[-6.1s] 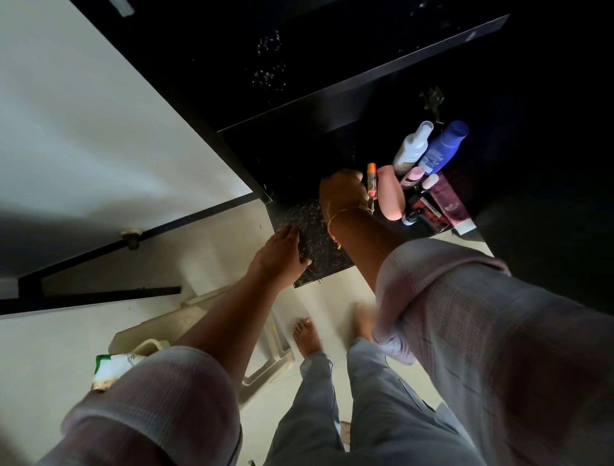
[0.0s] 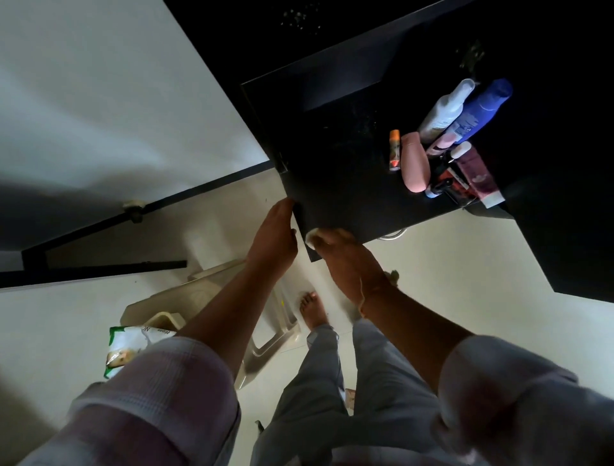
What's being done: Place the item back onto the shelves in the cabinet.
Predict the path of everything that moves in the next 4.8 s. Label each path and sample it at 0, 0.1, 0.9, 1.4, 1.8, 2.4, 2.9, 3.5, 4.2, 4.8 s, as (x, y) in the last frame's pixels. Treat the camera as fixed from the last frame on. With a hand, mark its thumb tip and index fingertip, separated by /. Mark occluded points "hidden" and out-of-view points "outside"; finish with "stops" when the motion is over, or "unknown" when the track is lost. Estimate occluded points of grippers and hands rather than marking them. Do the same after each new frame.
crumpled yellow wipe: (312, 237) (335, 232) (357, 203) (371, 185) (356, 220) (339, 250) (349, 228) (263, 258) (142, 381) (154, 345)
left hand: (289, 227)/(292, 193) (306, 226)/(309, 199) (320, 237)/(317, 200) (320, 236)/(318, 198) (326, 243)/(316, 200) (319, 279)/(301, 241) (337, 262)/(313, 213) (253, 294)/(244, 276) (117, 411)/(129, 410) (134, 385)/(137, 382)
right hand: (327, 259)/(311, 242) (348, 251)/(338, 232) unknown

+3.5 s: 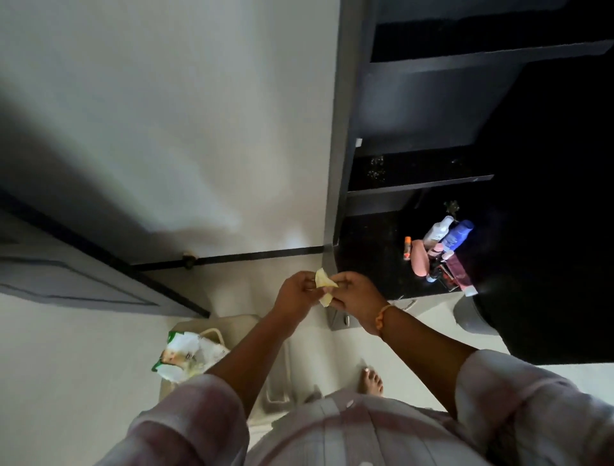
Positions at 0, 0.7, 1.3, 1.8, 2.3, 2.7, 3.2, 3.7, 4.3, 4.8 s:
crumpled yellow wipe: (325, 283) (190, 375) (205, 350) (206, 349) (206, 349) (206, 349) hidden hidden hidden hidden
white spray bottle: (437, 232) (437, 232) (437, 232) (437, 232) (437, 232) (437, 232) (437, 232) (437, 233) (441, 226) (443, 199)
blue lotion bottle: (457, 235) (457, 235) (457, 235) (457, 235) (457, 235) (457, 235) (457, 235) (450, 236) (452, 228) (471, 195)
left hand: (327, 292)/(322, 283) (177, 385)/(183, 388) (193, 370)/(190, 372) (253, 332)/(238, 317) (393, 295)/(381, 268) (439, 269)/(427, 243) (450, 240)/(449, 215) (444, 229)/(450, 211) (451, 217)/(451, 214) (457, 177)/(457, 173)
right hand: (327, 292)/(328, 282) (227, 370)/(224, 361) (230, 370)/(226, 356) (261, 330)/(263, 307) (403, 293)/(409, 274) (458, 272)/(461, 265) (465, 244)/(471, 230) (461, 229)/(460, 222) (467, 221)/(468, 223) (477, 189)/(484, 177)

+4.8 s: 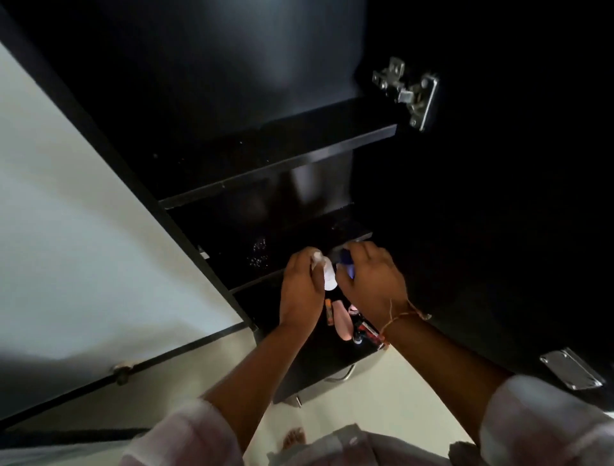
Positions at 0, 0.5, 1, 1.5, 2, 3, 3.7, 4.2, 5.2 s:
white spray bottle: (326, 273) (253, 237) (250, 235) (246, 230) (248, 235) stops
blue lotion bottle: (347, 265) (289, 235) (288, 226) stops
orange-capped lip balm: (329, 312) (329, 312) (329, 312) (329, 312) (329, 312) (329, 312) (328, 308) (318, 317) (245, 16)
blue nail polish with black cap: (358, 336) (358, 336) (358, 336) (358, 336) (358, 336) (358, 336) (358, 337) (359, 335) (356, 57)
left hand: (318, 260)/(320, 254) (241, 217)/(241, 210) (239, 214)/(238, 210) (263, 231)/(230, 213) (322, 269)/(304, 238) (336, 327)/(330, 325) (333, 316)/(326, 315) (327, 324)/(320, 329) (285, 85)/(277, 37)
right hand: (342, 267)/(349, 250) (281, 224)/(285, 204) (279, 214)/(280, 193) (280, 222)/(286, 189) (327, 235)/(339, 213) (361, 333)/(361, 327) (356, 331)/(357, 332) (357, 336)/(358, 333) (363, 50)/(360, 16)

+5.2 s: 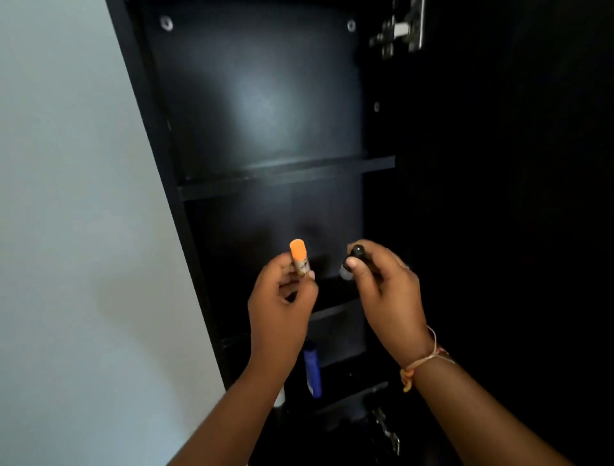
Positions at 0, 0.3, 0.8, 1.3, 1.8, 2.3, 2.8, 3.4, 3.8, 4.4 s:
orange-capped lip balm: (299, 258) (281, 126) (302, 142) (312, 142) stops
blue nail polish with black cap: (351, 263) (342, 137) (345, 140) (344, 141) (344, 140) (344, 141) (343, 141) (342, 141) hidden hidden
left hand: (314, 279)/(312, 262) (294, 138)/(288, 135) (312, 144)/(300, 146) (322, 146)/(310, 141) (323, 145)/(310, 141) (320, 142)/(308, 142) (325, 142)/(308, 144) (328, 136)/(306, 138) (324, 127)/(299, 118) (361, 358)/(360, 354)
right hand: (353, 264)/(351, 250) (340, 125)/(344, 118) (340, 127)/(351, 134) (339, 132)/(349, 134) (336, 129)/(350, 123) (336, 129)/(352, 122) (337, 130)/(354, 120) (338, 127)/(354, 117) (341, 124)/(352, 118) (370, 327)/(373, 321)

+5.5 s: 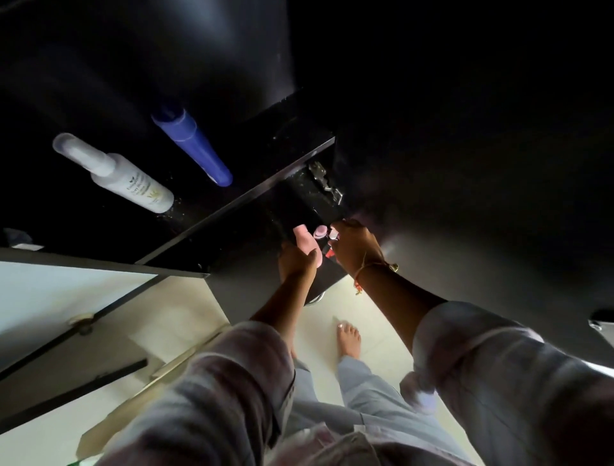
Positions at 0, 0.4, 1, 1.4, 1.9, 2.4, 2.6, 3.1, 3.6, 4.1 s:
rounded pink bottle: (307, 244) (299, 247) (287, 252) (246, 274) hidden outside outside outside outside outside
dark nail polish with white cap: (333, 235) (334, 232) (341, 229) (346, 219) outside outside outside outside outside outside
right hand: (334, 241)/(330, 229) (340, 228)/(336, 228) (345, 228)/(341, 227) (353, 235)/(349, 230) unknown

